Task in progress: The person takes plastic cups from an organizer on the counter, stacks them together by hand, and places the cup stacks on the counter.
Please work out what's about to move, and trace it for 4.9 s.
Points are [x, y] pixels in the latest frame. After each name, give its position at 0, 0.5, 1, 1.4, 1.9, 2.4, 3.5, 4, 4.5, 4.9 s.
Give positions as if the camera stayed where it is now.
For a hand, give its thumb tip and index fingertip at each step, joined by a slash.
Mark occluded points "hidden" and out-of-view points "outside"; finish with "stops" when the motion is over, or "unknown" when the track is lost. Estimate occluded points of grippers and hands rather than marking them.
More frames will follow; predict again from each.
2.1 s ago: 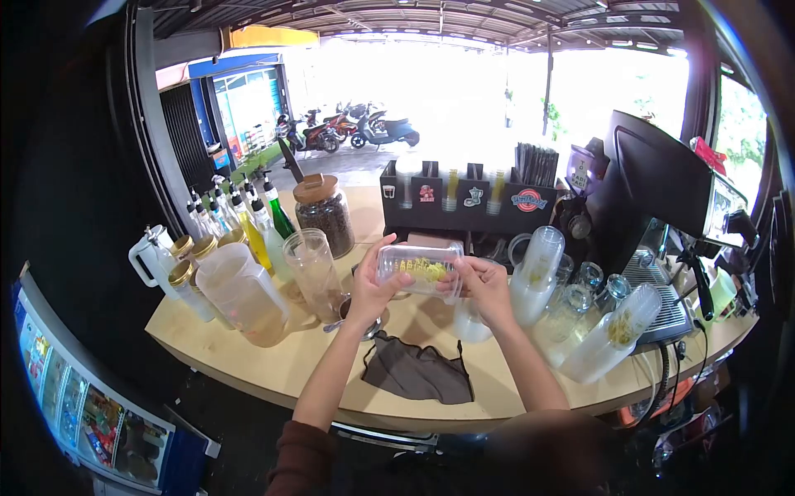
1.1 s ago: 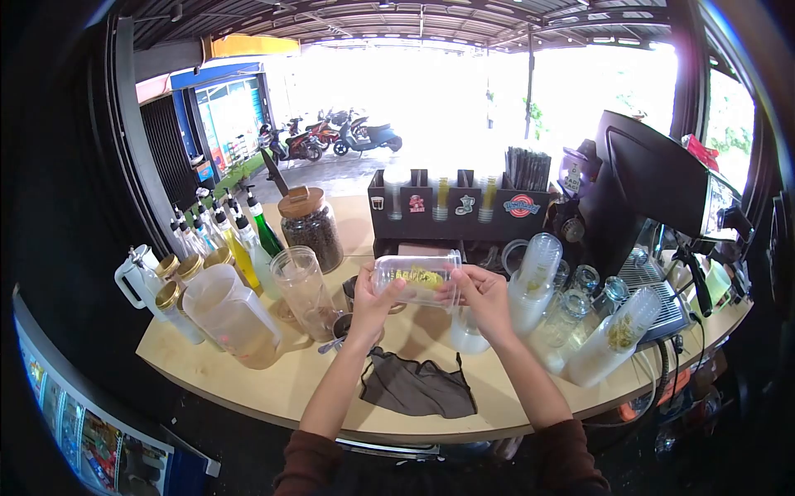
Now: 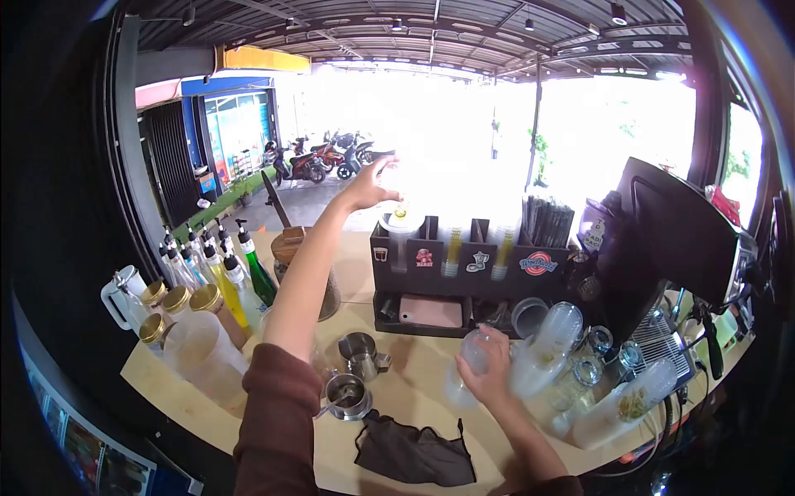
clear plastic cup with yellow logo: [400, 198] [399, 227] stops
clear plastic cup with yellow logo: hidden hidden hidden hidden [475, 366] [472, 367] [488, 339] [443, 422] [438, 438] [457, 445]
short stack of clear plastic cups: [470, 368] [468, 366] [470, 368] [473, 365] [474, 378] [473, 380] [476, 387] stops
left hand: [401, 200]/[399, 159] [402, 233]/[403, 202] [425, 242]/[414, 198] [456, 411]/[451, 356] [480, 412]/[449, 362] [479, 414]/[450, 365] [471, 412]/[441, 361] [436, 440]/[395, 395] [427, 458]/[399, 413] [446, 462]/[422, 420]
right hand: [458, 359]/[474, 341] [460, 359]/[477, 340] [457, 363]/[487, 332] [456, 401]/[492, 358] [462, 409]/[489, 367] [464, 409]/[489, 369] [479, 387]/[518, 337] [475, 444]/[497, 397] [493, 455]/[478, 442] [508, 439]/[488, 428]

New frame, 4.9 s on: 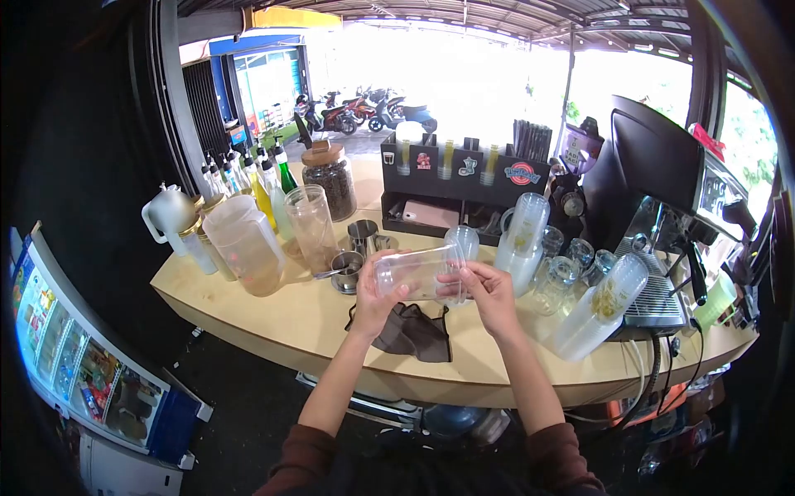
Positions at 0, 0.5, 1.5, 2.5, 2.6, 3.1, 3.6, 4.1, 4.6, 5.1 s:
clear plastic cup with yellow logo: [420, 274] [435, 274] [421, 265] [403, 123] [406, 131] stops
clear plastic cup with yellow logo: hidden hidden hidden hidden hidden hidden hidden [461, 256] [468, 243] [442, 237]
short stack of clear plastic cups: [458, 254] [458, 254] [458, 254] [458, 254] [458, 254] [458, 254] [457, 266] [460, 267] [458, 281] [462, 274]
left hand: [409, 289]/[394, 250] [429, 300]/[410, 250] [415, 270]/[402, 242] [365, 201]/[362, 175] [366, 202]/[364, 176] [373, 208]/[373, 185] [455, 305]/[442, 255] [466, 301]/[450, 266] [470, 305]/[456, 266] [452, 260]/[418, 207]
right hand: [462, 270]/[447, 262] [477, 247]/[458, 256] [459, 264]/[450, 263] [391, 111]/[397, 96] [392, 120]/[397, 106] [392, 127]/[400, 111] [455, 240]/[471, 202] [446, 293]/[467, 258] [452, 282]/[481, 248] [462, 271]/[478, 216]

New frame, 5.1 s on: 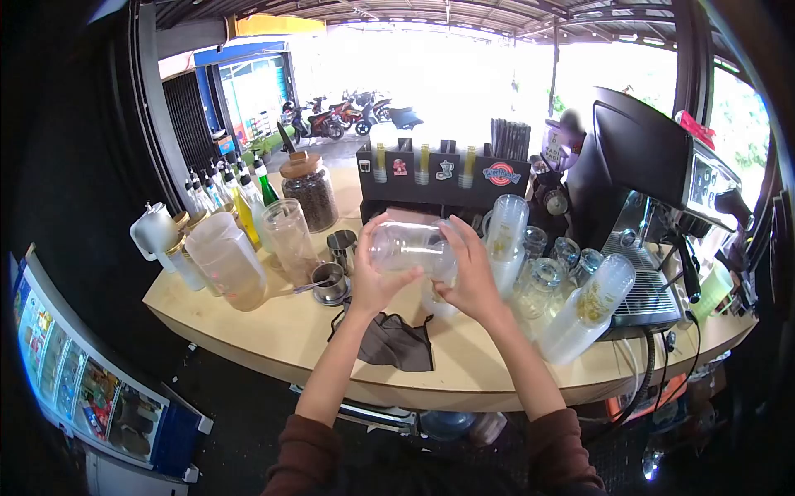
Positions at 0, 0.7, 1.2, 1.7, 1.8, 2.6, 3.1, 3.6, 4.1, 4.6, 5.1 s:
clear plastic cup with yellow logo: [412, 248] [416, 281] [417, 279] [413, 277] [413, 278] [379, 249] [356, 115] [380, 136] stops
short stack of clear plastic cups: [439, 295] [439, 295] [439, 295] [439, 295] [439, 295] [439, 295] [439, 295] [439, 295] [439, 295] [444, 278] [440, 275]
left hand: [422, 271]/[387, 219] [411, 307]/[396, 257] [407, 308]/[393, 258] [402, 302]/[390, 261] [401, 303]/[389, 262] [392, 276]/[369, 229] [349, 227]/[341, 192] [346, 229]/[345, 200] [355, 233]/[355, 204] [445, 308]/[430, 260] [446, 297]/[424, 257]
right hand: [436, 280]/[449, 225] [451, 285]/[442, 267] [462, 281]/[446, 271] [456, 286]/[441, 274] [455, 287]/[441, 274] [396, 278]/[403, 222] [358, 117]/[364, 85] [366, 131]/[378, 110] [366, 134]/[382, 112] [433, 228]/[441, 194] [428, 297]/[452, 266]

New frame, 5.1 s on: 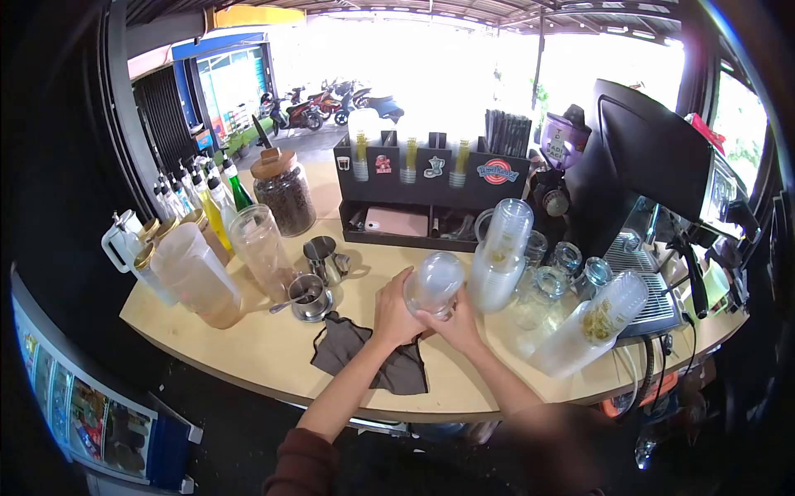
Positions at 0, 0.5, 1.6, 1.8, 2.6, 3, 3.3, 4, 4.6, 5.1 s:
clear plastic cup with yellow logo: [437, 280] [458, 276] [451, 297] [444, 294] [435, 305] stops
left hand: [440, 314]/[414, 269] [438, 322]/[421, 276] [430, 326]/[407, 276] [438, 328]/[420, 282] [422, 343]/[401, 284] [425, 347]/[414, 295] [409, 326]/[406, 294] [420, 324]/[402, 288] [425, 331]/[410, 283] [417, 319]/[406, 282]
right hand: [420, 314]/[445, 277] [425, 317]/[444, 285] [470, 307]/[488, 269] [467, 320]/[492, 271] [485, 330]/[471, 314] [489, 329]/[473, 317] [481, 339]/[468, 327] [491, 298]/[474, 298] [490, 304]/[469, 293] [485, 319]/[465, 300]

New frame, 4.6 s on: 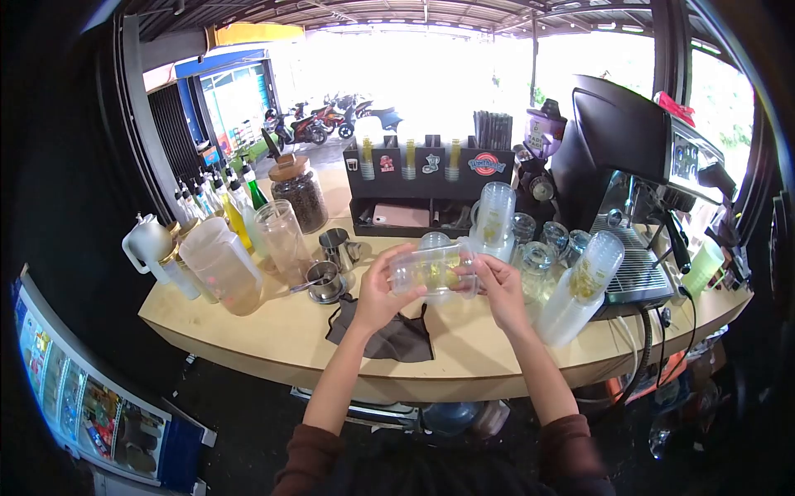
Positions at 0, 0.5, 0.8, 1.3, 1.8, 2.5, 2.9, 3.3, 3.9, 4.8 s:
clear plastic cup with yellow logo: [434, 272] [430, 271] [430, 270] [402, 253] [389, 167] [410, 133] stops
left hand: [425, 285]/[410, 246] [418, 278]/[408, 251] [420, 281]/[408, 255] [401, 260]/[391, 241] [401, 198]/[386, 150] [388, 182]/[381, 145] [389, 186]/[382, 145] [400, 177]/[392, 149] [429, 297]/[417, 260] [430, 299]/[416, 258]
right hand: [477, 260]/[460, 255] [472, 270]/[457, 259] [472, 274]/[458, 261] [436, 279]/[427, 259] [379, 182]/[376, 143] [393, 127]/[398, 108] [393, 139]/[401, 114] [390, 131]/[403, 105] [419, 286]/[462, 240] [422, 288]/[457, 251]

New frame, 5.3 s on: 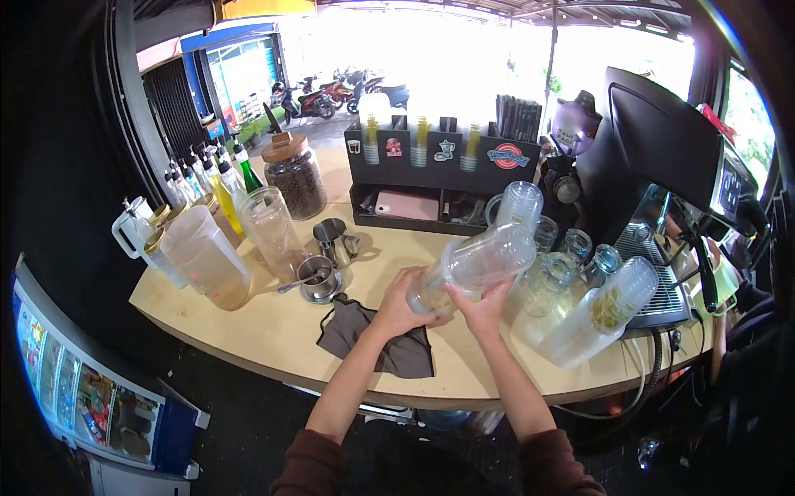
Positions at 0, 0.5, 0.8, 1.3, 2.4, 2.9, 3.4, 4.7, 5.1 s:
clear plastic cup with yellow logo: [488, 258] [454, 273] [429, 280] [429, 267] [438, 276] [396, 254] [445, 133] [476, 126] [466, 115]
short stack of clear plastic cups: [432, 289] [411, 254] stops
left hand: [439, 316]/[425, 270] [413, 283]/[382, 250] [447, 297]/[417, 247] [422, 302]/[391, 240] [431, 292]/[411, 253] [411, 270]/[374, 232] [424, 187]/[401, 127] [413, 174]/[403, 124] [424, 177]/[408, 138]
right hand: [446, 287]/[506, 252] [434, 296]/[480, 257] [433, 301]/[459, 262] [469, 269]/[457, 257] [488, 287]/[466, 277] [470, 282]/[478, 255] [444, 144]/[467, 99] [452, 117]/[468, 98] [435, 114]/[453, 98]

